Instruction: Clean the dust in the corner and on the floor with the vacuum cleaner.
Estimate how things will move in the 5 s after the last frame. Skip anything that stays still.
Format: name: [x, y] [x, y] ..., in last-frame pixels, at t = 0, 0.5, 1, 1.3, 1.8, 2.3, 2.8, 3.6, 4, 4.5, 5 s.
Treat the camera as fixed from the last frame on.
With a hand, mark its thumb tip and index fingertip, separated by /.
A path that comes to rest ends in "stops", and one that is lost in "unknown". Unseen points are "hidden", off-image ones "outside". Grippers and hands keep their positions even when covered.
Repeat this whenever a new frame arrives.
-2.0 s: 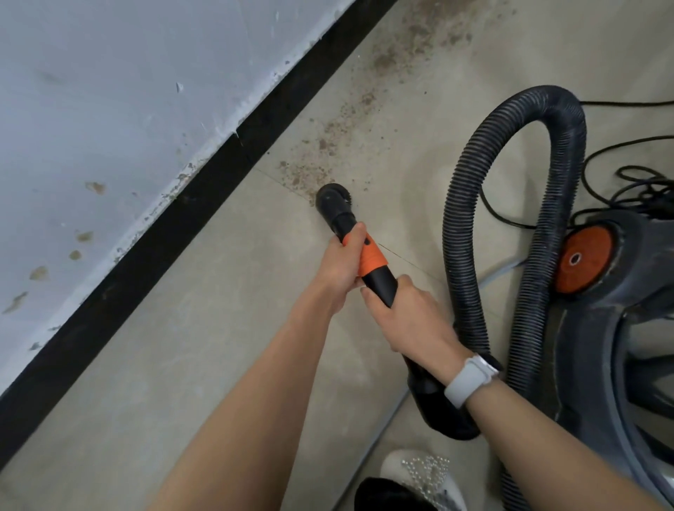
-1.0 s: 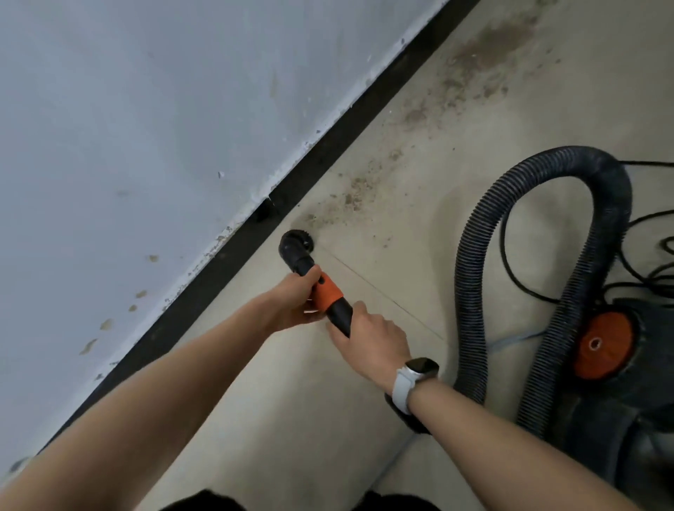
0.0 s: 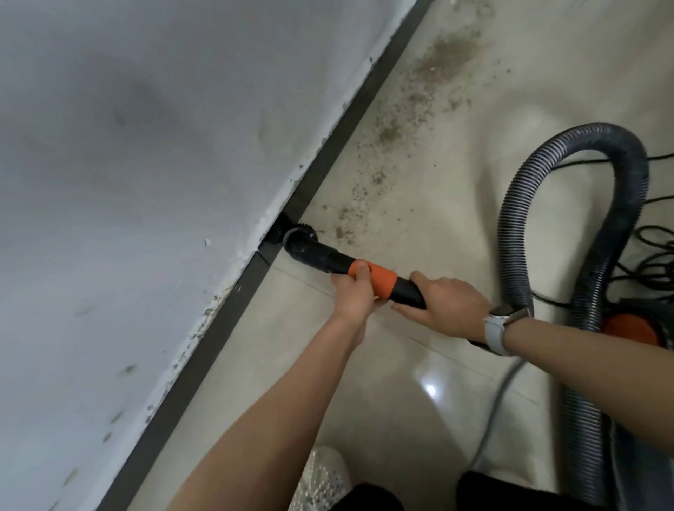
black and orange vacuum wand with brush nozzle and hose: [378, 280] [398, 222] [394, 218] [371, 289] [371, 350] [386, 305] [393, 255] [380, 245] [365, 310] [402, 333] [412, 287]
left hand: [360, 265]/[353, 269] [387, 201]/[385, 210] [382, 196]/[379, 204] [348, 255]/[350, 264] [348, 312]/[350, 324] [364, 271]/[366, 285] [378, 225]/[381, 238] [363, 213]/[359, 224] [340, 270]/[347, 287] [379, 293]/[380, 308] [394, 251]/[399, 268]
right hand: [391, 304]/[413, 291] [403, 244]/[424, 246] [396, 242]/[420, 247] [380, 322]/[406, 314] [381, 383]/[407, 373] [393, 335]/[421, 333] [395, 281]/[422, 288] [382, 272]/[408, 277] [365, 341]/[389, 335] [401, 357]/[428, 353] [407, 308]/[432, 313]

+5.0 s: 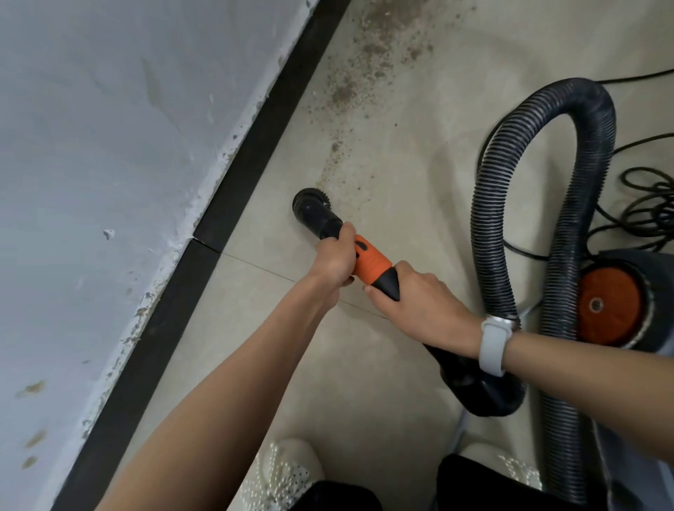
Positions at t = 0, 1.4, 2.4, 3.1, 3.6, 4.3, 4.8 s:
black and orange vacuum wand with brush nozzle and hose: [369, 261] [360, 280] [391, 269] [385, 198] [364, 228] [393, 270] [421, 268]
left hand: [347, 223]/[355, 241] [338, 244]/[346, 259] [374, 234]/[382, 252] [375, 164]/[382, 184] [320, 206]/[325, 223] [327, 286]/[320, 258] [360, 290]/[350, 255]
right hand: [363, 285]/[392, 287] [363, 307]/[390, 296] [395, 292]/[423, 291] [381, 220]/[408, 218] [360, 246]/[383, 224] [401, 279]/[406, 248] [392, 273]/[394, 246]

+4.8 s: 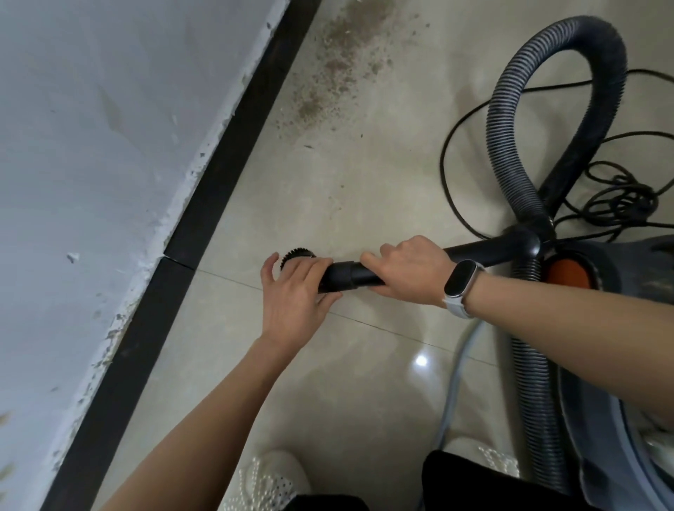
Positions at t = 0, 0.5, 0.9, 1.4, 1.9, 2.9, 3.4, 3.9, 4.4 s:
black and orange vacuum wand with brush nozzle and hose: [392, 271] [442, 256] [429, 230] [424, 180] [437, 149] hidden hidden hidden hidden
left hand: [335, 297]/[323, 263] [308, 306]/[273, 270] [315, 303]/[278, 260] [317, 289]/[276, 238] [316, 287]/[276, 232] unknown
right hand: [364, 278]/[365, 251] [414, 273]/[413, 244] [402, 241]/[413, 221] [391, 188]/[410, 180] [404, 156]/[425, 153] unknown

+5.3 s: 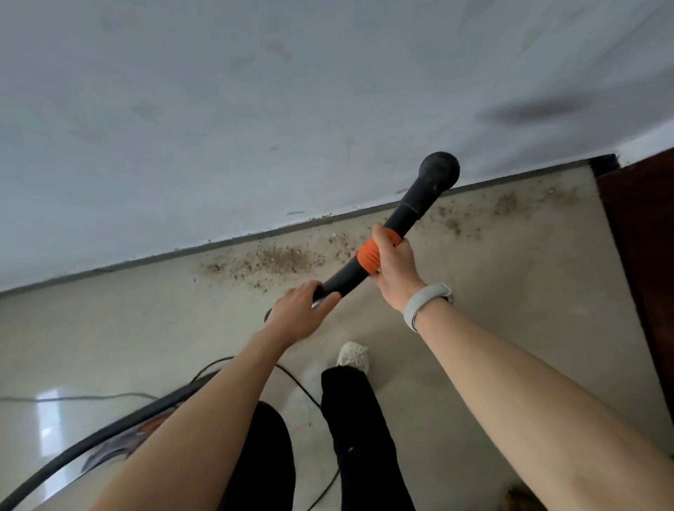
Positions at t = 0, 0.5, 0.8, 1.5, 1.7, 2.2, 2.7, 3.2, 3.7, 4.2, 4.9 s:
black and orange vacuum wand with brush nozzle and hose: [377, 251] [262, 291] [184, 320] [160, 314] [164, 310] [185, 301] [202, 296] [221, 290] [242, 284] [243, 286] [181, 328]
left hand: [335, 291]/[323, 295] [251, 334]/[245, 351] [177, 360]/[183, 376] [165, 333]/[179, 342] [170, 328]/[184, 337] [188, 321]/[201, 331] [204, 317]/[215, 328] [222, 312]/[230, 324] [240, 306]/[245, 318] [243, 307]/[247, 320] [189, 347]/[206, 356]
right hand: [371, 230]/[381, 246] [252, 273]/[258, 282] [171, 313]/[180, 318] [153, 313]/[161, 319] [157, 309]/[166, 314] [178, 299]/[185, 306] [195, 294]/[201, 301] [215, 287]/[221, 290] [238, 279]/[242, 284] [240, 280]/[243, 288] [177, 327]/[183, 334]

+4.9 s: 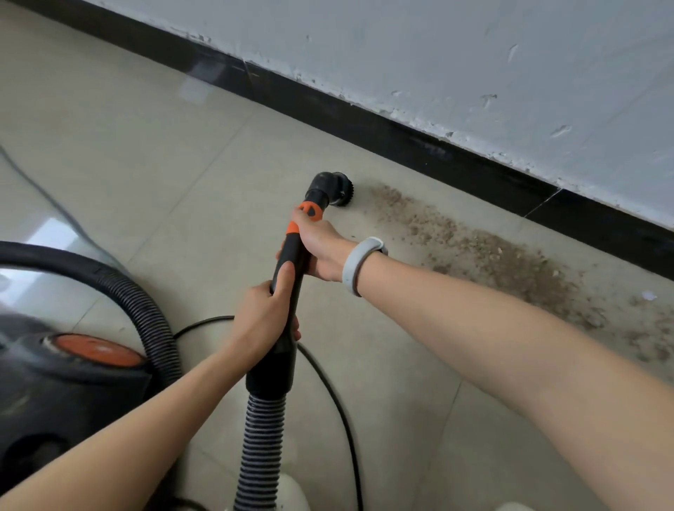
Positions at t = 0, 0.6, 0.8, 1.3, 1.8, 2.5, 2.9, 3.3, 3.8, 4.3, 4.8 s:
black and orange vacuum wand with brush nozzle and hose: [302, 219] [322, 202] [322, 218] [349, 232] [366, 241] [381, 246] [388, 220] [401, 245] [407, 224] [411, 240] [378, 204]
left hand: [289, 262]/[295, 307] [308, 240]/[307, 280] [303, 256]/[302, 299] [334, 274]/[324, 314] [347, 283]/[337, 323] [361, 288]/[348, 324] [375, 257]/[363, 297] [376, 282]/[361, 320] [389, 263]/[369, 296] [387, 279]/[372, 314] [364, 247]/[364, 280]
right hand: [290, 215]/[290, 235] [313, 196]/[310, 216] [309, 213]/[308, 231] [337, 222]/[334, 244] [353, 231]/[349, 253] [370, 238]/[365, 259] [380, 211]/[374, 232] [393, 238]/[384, 256] [400, 215]/[389, 233] [395, 236]/[390, 250] [366, 199]/[365, 215]

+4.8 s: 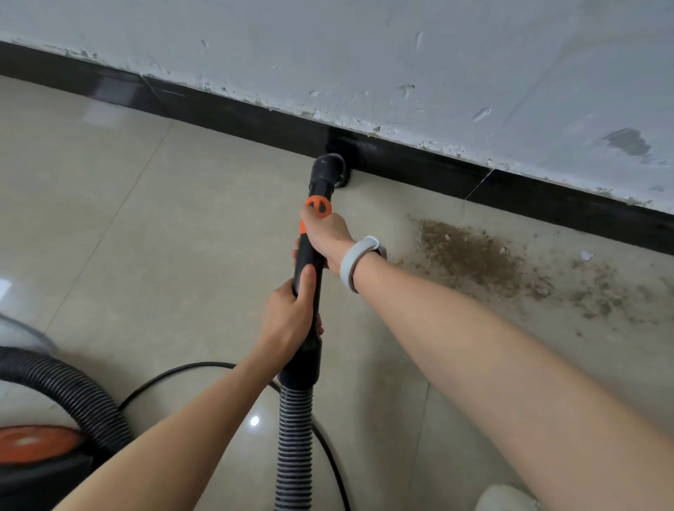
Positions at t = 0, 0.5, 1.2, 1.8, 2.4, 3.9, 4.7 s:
black and orange vacuum wand with brush nozzle and hose: [315, 216] [409, 242] [379, 252] [403, 271] [416, 278] [280, 308] [303, 298]
left hand: [307, 266]/[314, 300] [393, 293]/[387, 329] [364, 308]/[364, 333] [384, 323]/[387, 349] [395, 330]/[390, 359] [277, 374]/[291, 403] [302, 363]/[301, 394]
right hand: [303, 212]/[305, 230] [397, 236]/[392, 253] [366, 245]/[363, 266] [390, 261]/[385, 279] [402, 269]/[397, 286] [271, 299]/[274, 321] [295, 284]/[297, 305]

